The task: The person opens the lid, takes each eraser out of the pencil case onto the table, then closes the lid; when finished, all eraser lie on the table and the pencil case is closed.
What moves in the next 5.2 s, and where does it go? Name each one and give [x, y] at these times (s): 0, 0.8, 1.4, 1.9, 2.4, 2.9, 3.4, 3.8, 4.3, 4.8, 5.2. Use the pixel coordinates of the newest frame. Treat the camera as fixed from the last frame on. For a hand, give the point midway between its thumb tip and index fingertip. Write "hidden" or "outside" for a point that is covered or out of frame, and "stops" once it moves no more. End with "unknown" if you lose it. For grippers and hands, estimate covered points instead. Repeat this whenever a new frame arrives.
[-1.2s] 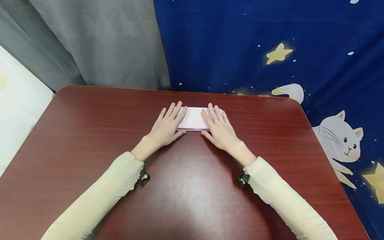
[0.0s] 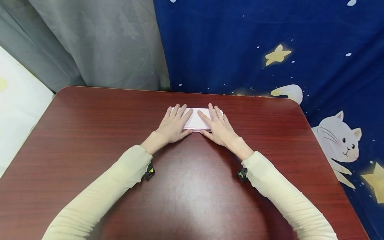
right hand: [197, 121] [198, 120] [203, 118] [205, 120] [205, 121] [206, 120] [206, 120] [204, 122] [204, 121] [213, 120] [213, 121]

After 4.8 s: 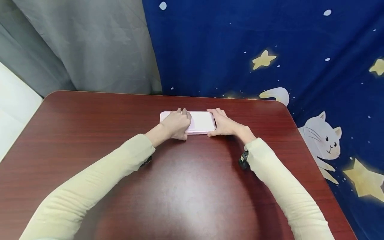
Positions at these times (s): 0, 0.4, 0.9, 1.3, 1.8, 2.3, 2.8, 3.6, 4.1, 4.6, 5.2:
pink pencil case lid: [187, 121] [187, 121] [187, 120] [186, 121] [187, 121] [188, 119] [188, 120] [188, 111] [187, 103] stops
left hand: [184, 123] [186, 122] [187, 121] [185, 122] [185, 122] [186, 120] [174, 121] [166, 110] [159, 104] [159, 102] [155, 106]
right hand: [205, 122] [204, 123] [204, 123] [204, 123] [204, 123] [204, 123] [204, 123] [207, 112] [206, 109] stops

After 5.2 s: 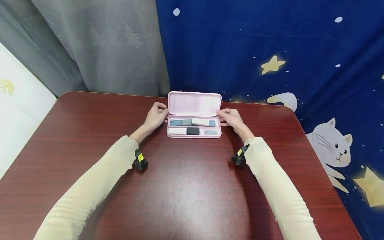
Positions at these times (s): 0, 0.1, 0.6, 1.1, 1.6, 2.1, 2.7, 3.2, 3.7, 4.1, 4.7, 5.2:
blue eraser: [176, 123] [176, 123] [176, 123] [176, 123] [176, 123] [178, 123] [178, 121] [174, 117] [176, 121] [186, 131] [201, 148] [210, 149]
left hand: [163, 108] [162, 109] [165, 114] [166, 115] [171, 113] [176, 119] [177, 119] [173, 112] [173, 117] [183, 127] [198, 144] [208, 146]

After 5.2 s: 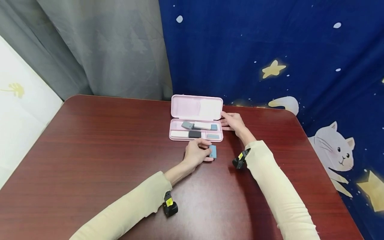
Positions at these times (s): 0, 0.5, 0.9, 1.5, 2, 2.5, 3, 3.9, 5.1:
left hand: [209, 149] [215, 148] [212, 148] [210, 147] [197, 137] [185, 121] [185, 119] [186, 125] [184, 113]

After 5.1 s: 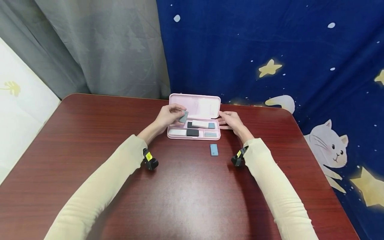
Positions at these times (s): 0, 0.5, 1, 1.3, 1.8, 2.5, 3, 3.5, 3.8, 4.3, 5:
gray eraser: [183, 117] [186, 124] [188, 133] [193, 139] [202, 149] [205, 150] stops
left hand: [181, 112] [183, 119] [183, 128] [189, 135] [197, 144] [201, 146] [199, 146] [198, 147] [197, 144] [187, 122] [188, 120]

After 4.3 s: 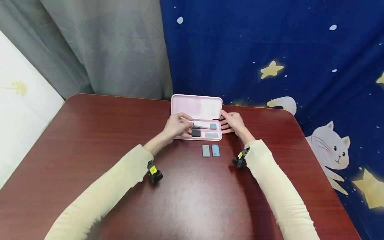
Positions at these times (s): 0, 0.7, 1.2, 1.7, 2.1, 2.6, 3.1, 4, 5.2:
long white eraser: [202, 125] [202, 125] [202, 125] [204, 124] [204, 124] [204, 124] [200, 125] [196, 144] [196, 152]
left hand: [189, 123] [190, 120] [193, 120] [201, 123] [202, 124] [201, 122] [197, 121] [193, 139] [192, 147]

